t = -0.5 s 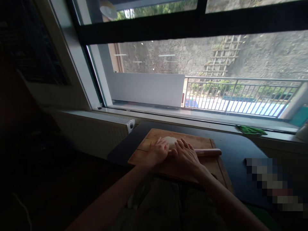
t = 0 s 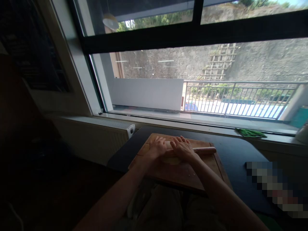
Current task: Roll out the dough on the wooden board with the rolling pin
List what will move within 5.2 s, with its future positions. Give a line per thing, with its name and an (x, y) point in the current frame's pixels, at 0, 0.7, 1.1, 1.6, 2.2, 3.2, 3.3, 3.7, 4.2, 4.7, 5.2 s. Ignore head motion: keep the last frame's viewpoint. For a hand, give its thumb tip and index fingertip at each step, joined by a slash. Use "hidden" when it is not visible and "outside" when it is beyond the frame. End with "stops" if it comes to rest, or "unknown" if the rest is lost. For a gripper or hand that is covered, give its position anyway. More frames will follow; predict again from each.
wooden rolling pin: (185, 152) (186, 152) (185, 153) (187, 160) (187, 157) (180, 163) (184, 159) (174, 164) (176, 159) (174, 161) (171, 165)
left hand: (166, 144)/(167, 142) (164, 142)/(166, 142) (164, 145)/(166, 146) (171, 153)/(170, 155) (172, 139)/(170, 137) (161, 146)/(160, 141) unknown
right hand: (172, 143)/(173, 139) (171, 142)/(172, 139) (178, 146)/(177, 142) (208, 164)/(201, 156) (207, 164)/(201, 159) (203, 174)/(197, 166) (202, 172)/(195, 163) (192, 180)/(183, 167) (188, 173)/(180, 162) (192, 178)/(181, 164) (190, 183)/(177, 167)

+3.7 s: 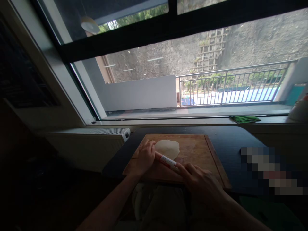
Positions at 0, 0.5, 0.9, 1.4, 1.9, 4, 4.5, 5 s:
wooden rolling pin: (168, 163) (170, 158) (168, 159) (165, 164) (176, 151) (179, 152) (177, 154) (175, 155)
left hand: (152, 146)/(156, 142) (161, 134)/(160, 135) (159, 136)/(157, 135) (153, 143)/(154, 140) (163, 137)/(165, 137) unknown
right hand: (186, 177)/(176, 165) (181, 170)/(172, 160) (185, 175)/(173, 162) (183, 180)/(169, 166) (190, 159)/(183, 149) (185, 170)/(178, 152) (193, 169)/(193, 150) (208, 152)/(205, 143)

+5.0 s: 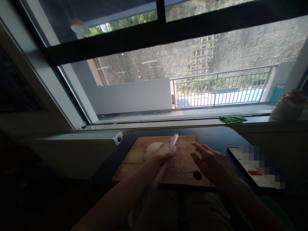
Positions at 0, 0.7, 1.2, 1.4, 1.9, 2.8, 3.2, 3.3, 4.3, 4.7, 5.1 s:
wooden rolling pin: (166, 157) (168, 161) (151, 147) (152, 143) (149, 144) (151, 144) (144, 153) (146, 150) (143, 159) (142, 158) (138, 171)
left hand: (177, 146)/(175, 139) (168, 169)/(168, 159) (157, 153)/(158, 143) (159, 143)/(159, 138) (157, 146)/(158, 141) (152, 142)/(151, 139) (146, 151)/(148, 149) (148, 145)/(148, 146) (149, 156)/(150, 153) (150, 147)/(148, 140) (148, 170)/(151, 159)
right hand: (195, 153)/(193, 144) (187, 155)/(176, 151) (169, 151)/(167, 145) (165, 143)/(166, 141) (165, 147)/(163, 143) (160, 140)/(161, 142) (158, 148)/(159, 145) (157, 142)/(159, 142) (159, 158)/(159, 154) (156, 145)/(159, 141) (159, 172)/(158, 162)

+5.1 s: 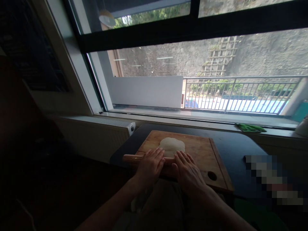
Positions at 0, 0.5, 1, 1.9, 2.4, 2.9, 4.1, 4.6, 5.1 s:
wooden rolling pin: (155, 160) (155, 158) (159, 148) (165, 149) (167, 147) (166, 148) (161, 154) (167, 149) (168, 147)
left hand: (164, 160)/(166, 152) (168, 156)/(167, 149) (166, 137)/(166, 138) (165, 139)/(164, 137) (170, 134)/(169, 135) (168, 136)/(166, 138) (158, 145)/(157, 139) (171, 139)/(169, 136) (176, 134)/(174, 132)
right hand: (175, 164)/(174, 155) (173, 160)/(173, 151) (173, 145)/(171, 145) (176, 163)/(175, 155) (180, 161)/(174, 149) (177, 162)/(173, 152) (174, 169)/(169, 159) (181, 162)/(177, 153) (181, 151)/(182, 148)

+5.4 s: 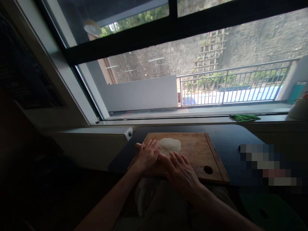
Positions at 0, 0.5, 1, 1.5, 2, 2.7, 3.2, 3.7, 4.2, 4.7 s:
wooden rolling pin: (157, 155) (163, 148) (164, 147) (160, 152) (160, 155) (160, 155) (159, 151) (158, 151) (157, 158) (154, 157)
left hand: (160, 148)/(159, 142) (168, 138)/(167, 135) (170, 136)/(167, 134) (165, 145)/(164, 142) (162, 149)/(162, 142) (168, 152)/(168, 144) (168, 145)/(167, 142) (167, 141)/(166, 138) (163, 155)/(165, 147) (151, 144)/(153, 142)
right hand: (169, 171)/(164, 156) (174, 157)/(175, 149) (178, 145)/(179, 145) (173, 159)/(174, 149) (174, 163)/(175, 154) (176, 155)/(178, 148) (173, 147)/(176, 144) (172, 140)/(174, 139) (174, 157)/(174, 149) (164, 167)/(163, 163)

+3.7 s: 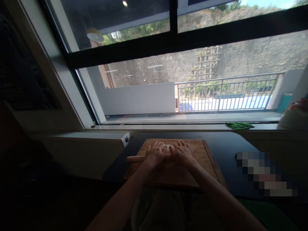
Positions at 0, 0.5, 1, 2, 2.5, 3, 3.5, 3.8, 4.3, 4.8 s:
wooden rolling pin: (156, 158) (155, 166) (152, 165) (153, 158) (159, 156) (159, 161) (160, 164) (160, 168) (154, 162) (155, 160)
left hand: (165, 148)/(164, 145) (161, 162)/(163, 155) (149, 151)/(151, 148) (152, 145)/(153, 146) (160, 146)/(158, 145) (160, 151)/(159, 150) (146, 148)/(143, 153) (146, 156)/(146, 155) (149, 144)/(150, 144) (150, 145)/(152, 140)
right hand: (170, 147)/(173, 145) (172, 165)/(173, 157) (163, 176)/(161, 172) (159, 167)/(160, 164) (172, 161)/(174, 162) (172, 166)/(175, 167) (176, 169)/(177, 169) (178, 174)/(174, 171) (162, 173)/(160, 170) (161, 173)/(158, 168)

